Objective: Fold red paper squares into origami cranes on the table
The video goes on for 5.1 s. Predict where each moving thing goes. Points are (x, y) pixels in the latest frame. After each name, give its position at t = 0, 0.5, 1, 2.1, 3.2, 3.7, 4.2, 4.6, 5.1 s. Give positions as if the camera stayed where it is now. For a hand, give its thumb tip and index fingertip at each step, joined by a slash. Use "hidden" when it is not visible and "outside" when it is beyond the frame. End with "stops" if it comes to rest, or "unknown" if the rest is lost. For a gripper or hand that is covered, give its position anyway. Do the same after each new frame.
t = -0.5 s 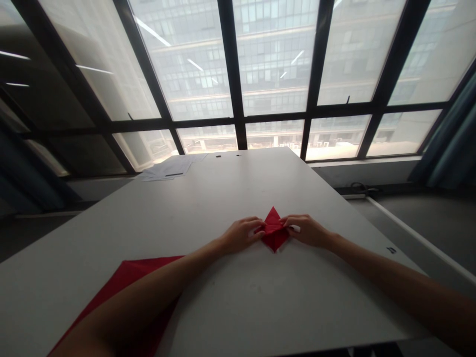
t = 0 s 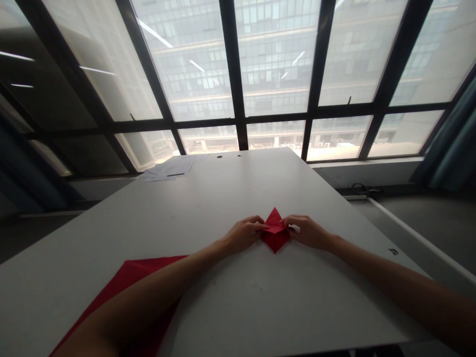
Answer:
left hand: (263, 232)/(272, 230) (263, 226)/(268, 229) (262, 221)/(267, 224) (272, 246)/(282, 235) (273, 252)/(284, 247) (272, 243)/(283, 237) (273, 248)/(286, 236) stops
right hand: (290, 230)/(283, 231) (288, 226)/(285, 228) (283, 221)/(277, 221) (281, 226)/(283, 228) (281, 229)/(273, 216) (286, 222)/(284, 209) (279, 234)/(270, 219) (287, 221)/(284, 208) (285, 222)/(275, 205)

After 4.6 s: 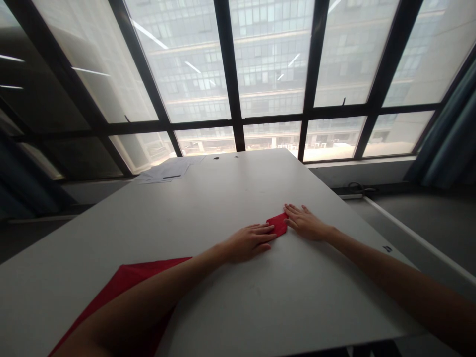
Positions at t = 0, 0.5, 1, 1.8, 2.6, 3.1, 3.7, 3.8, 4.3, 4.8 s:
left hand: (271, 248)/(282, 236) (271, 248)/(283, 234) (270, 248)/(280, 232) (268, 240)/(278, 227) (269, 246)/(279, 241) (269, 245)/(275, 241) (267, 238)/(270, 238) (267, 237)/(269, 238) (264, 232)/(272, 231) (265, 238)/(276, 228)
right hand: (285, 221)/(281, 209) (282, 222)/(272, 206) (285, 221)/(282, 208) (280, 230)/(275, 216) (283, 228)/(277, 216) (285, 222)/(277, 206) (275, 238)/(270, 220) (276, 238)/(269, 221) (281, 226)/(278, 230) (280, 233)/(272, 234)

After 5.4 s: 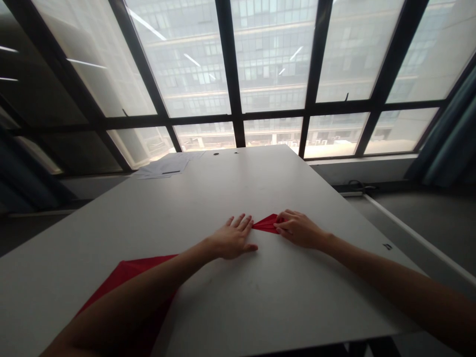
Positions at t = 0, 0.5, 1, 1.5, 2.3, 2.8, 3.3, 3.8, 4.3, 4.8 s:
red folded origami crane: (273, 223) (272, 222) (265, 235) (268, 233) (267, 231) (271, 230) stops
left hand: (259, 247)/(255, 223) (271, 239)/(273, 225) (266, 232)/(271, 223) (264, 234)/(271, 223) (270, 241)/(275, 226) (276, 255)/(284, 231) (274, 252)/(281, 234) (274, 253)/(282, 234) (273, 255)/(280, 236) (275, 263)/(284, 232)
right hand: (279, 229)/(276, 233) (277, 231)/(273, 231) (274, 240)/(269, 242) (279, 228)/(273, 230) (276, 232)/(266, 230) (277, 229)/(266, 222) (278, 226)/(273, 215) (276, 228)/(270, 213) (279, 221)/(275, 206) (279, 226)/(271, 212)

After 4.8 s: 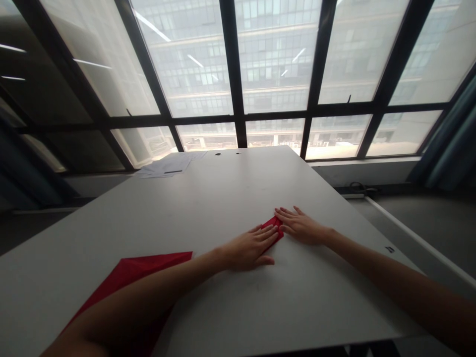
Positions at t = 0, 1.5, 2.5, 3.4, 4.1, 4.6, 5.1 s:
left hand: (276, 264)/(285, 233) (269, 231)/(271, 227) (265, 225)/(271, 218) (272, 237)/(274, 220) (264, 226)/(271, 223) (270, 244)/(271, 222) (271, 243)/(273, 221)
right hand: (280, 227)/(272, 213) (276, 228)/(274, 228) (281, 219)/(279, 221) (286, 221)/(286, 209) (272, 238)/(265, 219) (274, 243)/(271, 219) (274, 234)/(270, 215)

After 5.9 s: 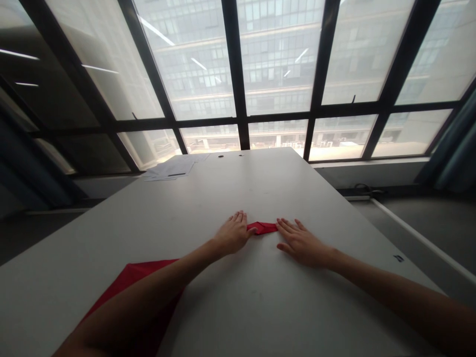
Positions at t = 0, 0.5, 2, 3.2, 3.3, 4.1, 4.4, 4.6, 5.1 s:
red folded origami crane: (260, 228) (267, 222) (256, 216) (259, 220) (260, 221) (270, 183) (272, 180) (270, 179) (267, 180)
left hand: (258, 231)/(251, 216) (266, 243)/(272, 226) unknown
right hand: (277, 246)/(273, 224) (273, 236)/(268, 221) (266, 236)/(257, 234) (273, 208)/(269, 212) (269, 207)/(266, 211) (268, 182)/(269, 188) (273, 175)/(273, 182) (271, 176)/(272, 183) (268, 180)/(267, 185)

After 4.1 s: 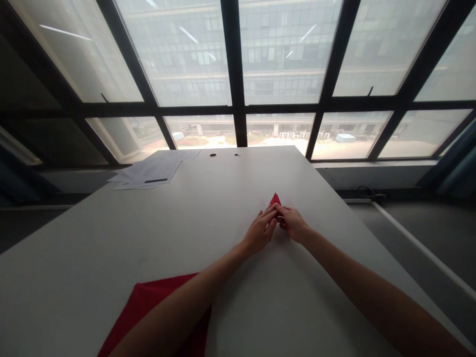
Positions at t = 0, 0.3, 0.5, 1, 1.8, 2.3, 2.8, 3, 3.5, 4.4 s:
red folded origami crane: (275, 205) (277, 201) (275, 199) (272, 200) (272, 202) (279, 198) (273, 204) (271, 203) (269, 206) (262, 198)
left hand: (276, 220)/(283, 207) (271, 203)/(269, 192) (271, 205)/(270, 203) (271, 206)/(265, 205) (271, 207)/(269, 209) (266, 206)/(266, 207) (269, 207)/(268, 206) (268, 207)/(269, 206) (266, 207)/(262, 199) (264, 201)/(264, 205)
right hand: (273, 203)/(273, 209) (280, 194)/(279, 201) (278, 196)/(277, 204) (273, 202)/(271, 207) (271, 203)/(270, 208) (277, 198)/(276, 202) (273, 203)/(270, 208) (274, 202)/(270, 207) (270, 208)/(264, 211) (271, 203)/(273, 205)

